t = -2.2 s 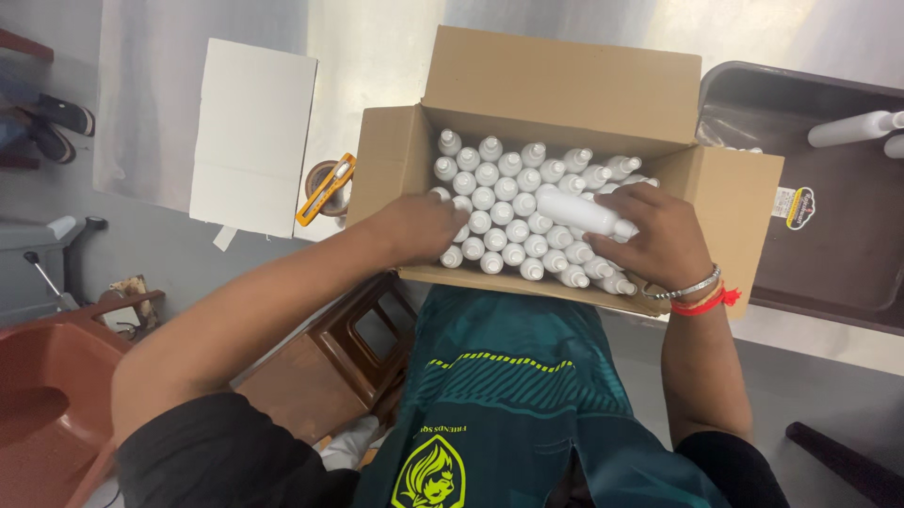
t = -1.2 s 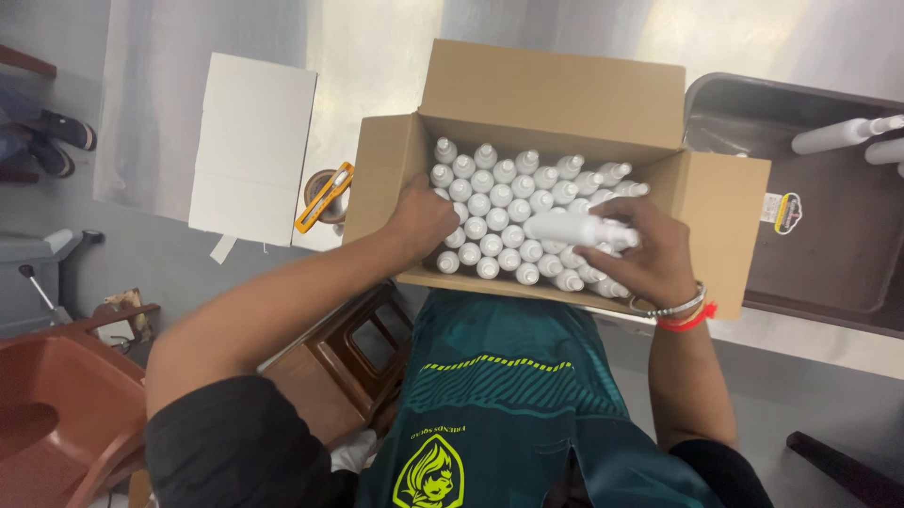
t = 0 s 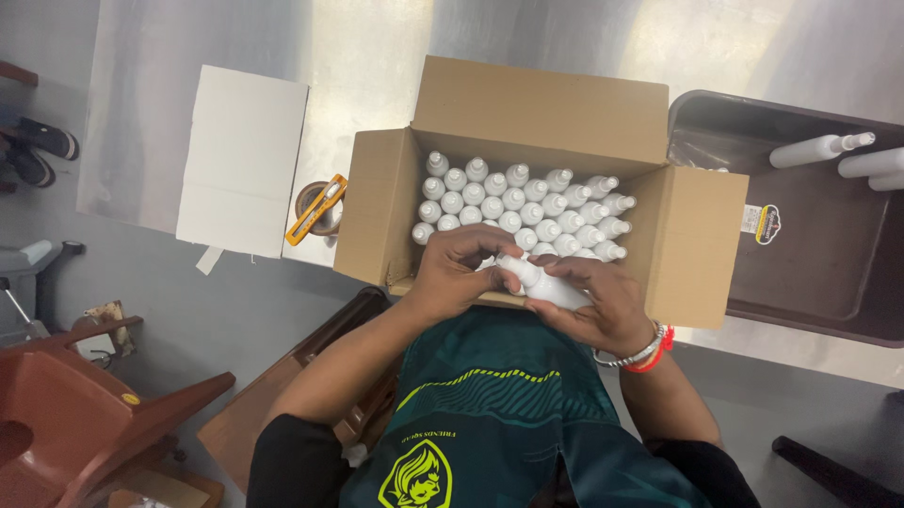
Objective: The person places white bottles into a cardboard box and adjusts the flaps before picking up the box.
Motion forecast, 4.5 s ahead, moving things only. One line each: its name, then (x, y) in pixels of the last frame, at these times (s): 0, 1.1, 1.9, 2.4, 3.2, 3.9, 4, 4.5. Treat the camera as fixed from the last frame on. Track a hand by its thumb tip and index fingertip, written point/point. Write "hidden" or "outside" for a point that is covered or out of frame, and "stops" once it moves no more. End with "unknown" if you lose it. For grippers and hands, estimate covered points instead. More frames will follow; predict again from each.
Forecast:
white spray bottle: (540, 284) (433, 249) (405, 250) stops
white spray bottle: hidden hidden hidden hidden (819, 238) (442, 262) (440, 266) (430, 264)
left hand: (516, 277)/(518, 251) (426, 256)/(425, 259) (406, 252)/(396, 226) (411, 246)/(403, 224) (437, 291)/(392, 192) (449, 300)/(386, 199) stops
right hand: (533, 304)/(555, 265) (674, 223)/(697, 203) (806, 140)/(869, 80) (673, 199)/(694, 166) (777, 230)/(848, 227) (456, 276)/(440, 250) (449, 279)/(428, 256) (443, 276)/(424, 252)

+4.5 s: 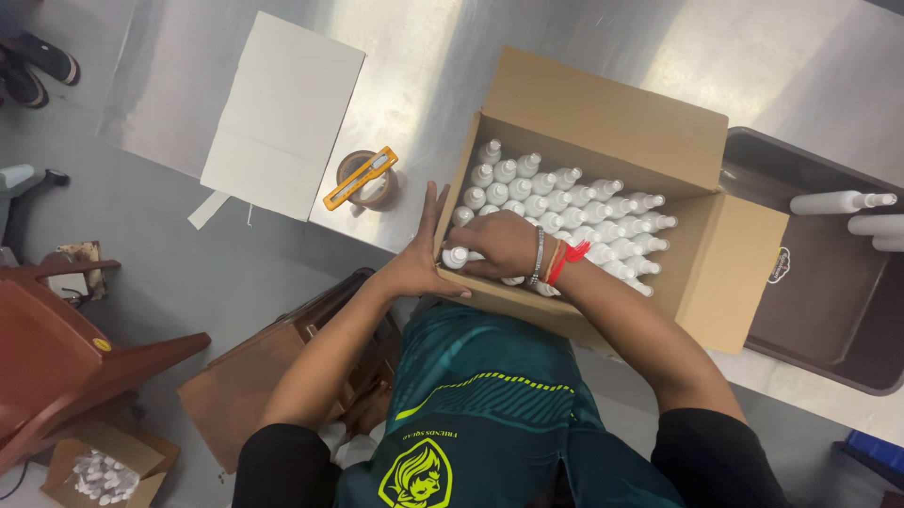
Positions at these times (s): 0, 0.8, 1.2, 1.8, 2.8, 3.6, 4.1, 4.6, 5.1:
white spray bottle: (838, 203) (838, 203) (838, 203) (838, 203) (840, 206) (681, 239) (541, 265) (508, 273) (505, 272)
left hand: (466, 293)/(424, 182) (467, 293)/(428, 179) (466, 292)/(431, 178) (469, 296)/(437, 183) (468, 295)/(428, 181) (469, 292)/(445, 187) (475, 299)/(448, 191) (492, 307)/(485, 241) (507, 290)/(490, 256)
right hand: (465, 271)/(451, 244) (460, 270)/(452, 250) (458, 265)/(452, 254) (454, 268)/(454, 264) (827, 215)/(862, 194) (723, 262)/(734, 248) (565, 264)/(563, 248) (520, 297)/(529, 282) (508, 292)/(523, 282)

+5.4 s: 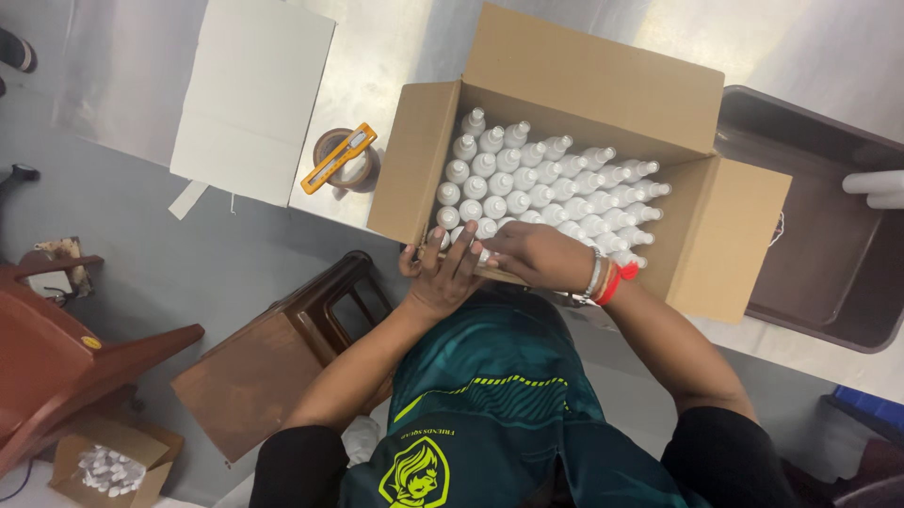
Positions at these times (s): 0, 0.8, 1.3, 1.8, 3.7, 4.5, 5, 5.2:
white spray bottle: (887, 200) (887, 200) (887, 200) (887, 200) (886, 206) (568, 261) (547, 257) (541, 259)
white spray bottle: (876, 182) (876, 182) (876, 182) (876, 182) outside (500, 203) (513, 317) (515, 312)
left hand: (491, 266)/(476, 239) (493, 265)/(471, 243) (496, 273)/(470, 241) (491, 276)/(474, 241) (506, 267)/(476, 215) (504, 231)/(491, 195) (493, 308)/(502, 291) (493, 296)/(498, 286)
right hand: (491, 265)/(482, 248) (493, 265)/(490, 253) (483, 261)/(489, 255) (772, 181)/(771, 170) (886, 255)/(897, 222) (587, 265)/(586, 256) (554, 277)/(557, 264) (545, 287)/(545, 269)

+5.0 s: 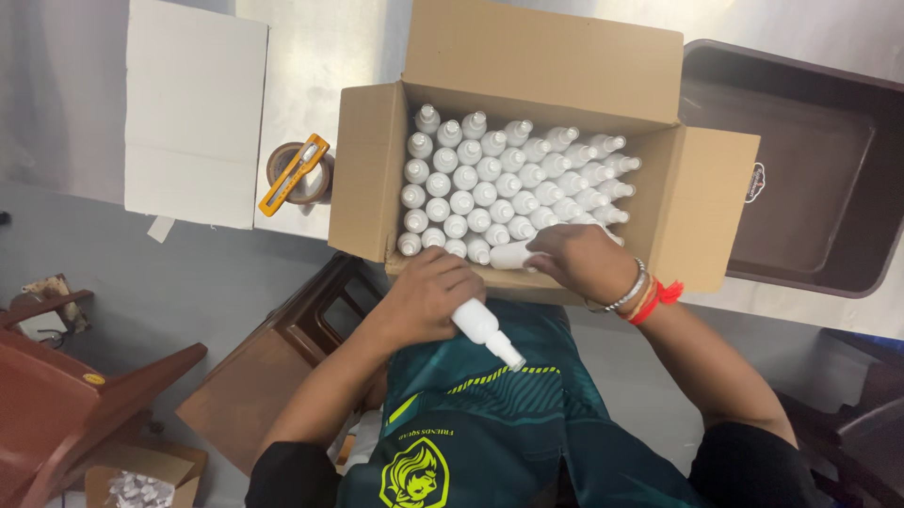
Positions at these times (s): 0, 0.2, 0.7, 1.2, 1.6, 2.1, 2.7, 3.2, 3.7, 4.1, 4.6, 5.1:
white spray bottle: (516, 255) (509, 261) (501, 262) (493, 259) (492, 256) (484, 259) hidden hidden hidden hidden hidden hidden
white spray bottle: (483, 329) (485, 325) (494, 311) (493, 312) (491, 311) (490, 312) (541, 252) (563, 226) (551, 232) (530, 219) (536, 224) (588, 251)
left hand: (470, 310)/(477, 293) (469, 298)/(472, 288) (477, 291)/(479, 281) (478, 288)/(477, 282) (477, 289)/(478, 282) (475, 287)/(477, 281) (518, 272)/(524, 226) (501, 248)/(505, 211) (516, 260)/(500, 235) (507, 251)/(484, 228) (509, 229)/(508, 214) (535, 254)/(530, 230)
right hand: (530, 268)/(533, 253) (522, 281)/(520, 262) (508, 288)/(508, 271) (496, 276)/(492, 265) (495, 270)/(495, 257) (486, 267)/(492, 256) (565, 273)/(564, 241) (594, 242)/(602, 230) (574, 259)/(573, 245) (553, 239)/(553, 235) (540, 221)/(556, 200) (595, 268)/(599, 239)

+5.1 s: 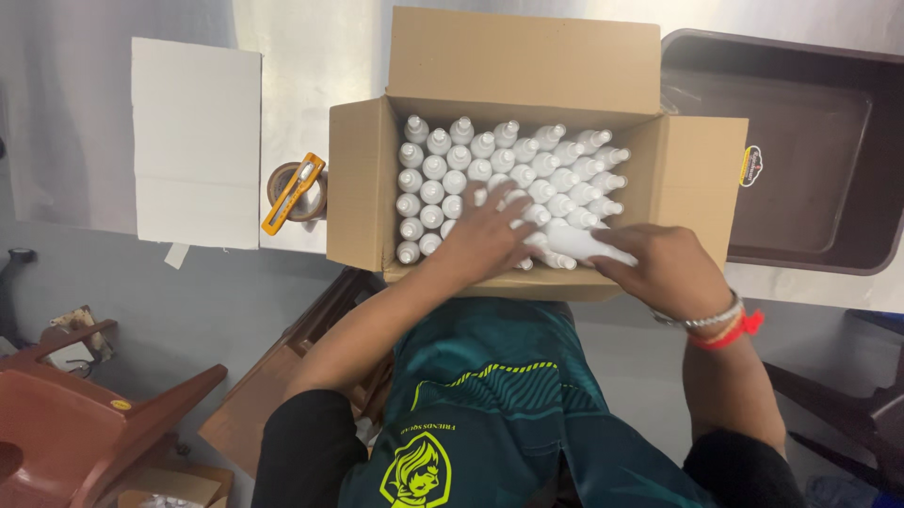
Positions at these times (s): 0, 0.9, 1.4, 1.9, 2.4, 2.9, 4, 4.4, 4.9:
white spray bottle: (582, 244) (538, 258) (546, 264) (546, 264) (538, 262) (536, 263) (538, 261) (539, 258) (529, 248)
left hand: (533, 250)/(526, 228) (533, 241)/(528, 241) (537, 247)/(534, 235) (529, 252)/(543, 236) (527, 248)/(543, 237) (533, 240)/(543, 236) (514, 285)/(513, 272) (509, 290)/(514, 283) (448, 274)/(444, 269)
right hand: (590, 261)/(592, 232) (542, 271)/(553, 263) (556, 279)/(550, 262) (568, 268)/(564, 266) (545, 279)/(541, 265) (545, 276)/(543, 269) (542, 269)/(544, 260) (544, 266)/(544, 247) (580, 105)/(580, 84)

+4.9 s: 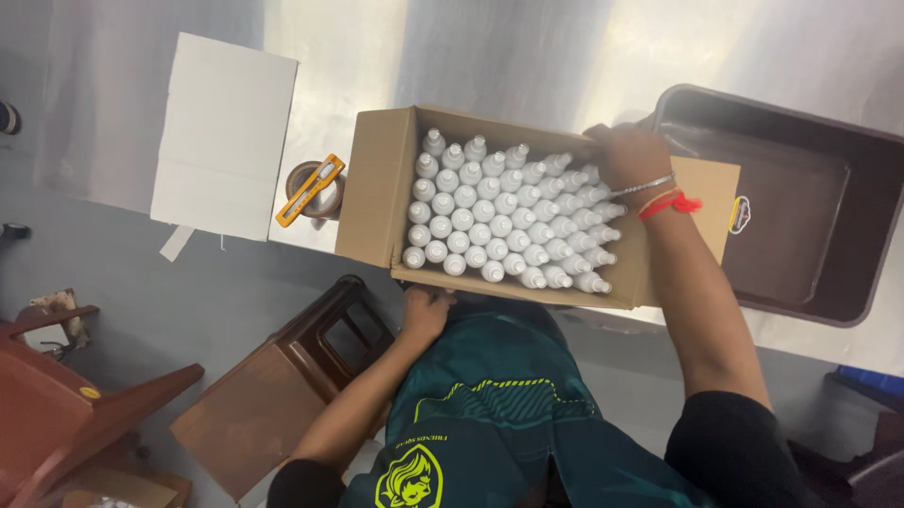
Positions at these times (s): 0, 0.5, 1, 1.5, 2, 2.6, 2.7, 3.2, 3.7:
open cardboard box: (523, 209) (520, 197) (537, 197) (540, 187) (535, 187) (529, 193) (535, 200) (533, 194) (522, 184)
left hand: (453, 295)/(450, 290) (428, 216)/(420, 210) (422, 203)/(427, 167) (435, 210)/(423, 181) (416, 205)/(425, 179) (420, 206)/(426, 185) (431, 205)/(436, 185) (406, 178)/(411, 165) (428, 199)/(433, 187)
right hand: (592, 150)/(594, 132) (619, 187)/(628, 181) (627, 118)/(574, 128) (637, 124)/(578, 134) (623, 142)/(575, 144) (604, 149)/(566, 148) (601, 143)/(564, 142) (573, 124)/(547, 120) (568, 92)/(564, 68)

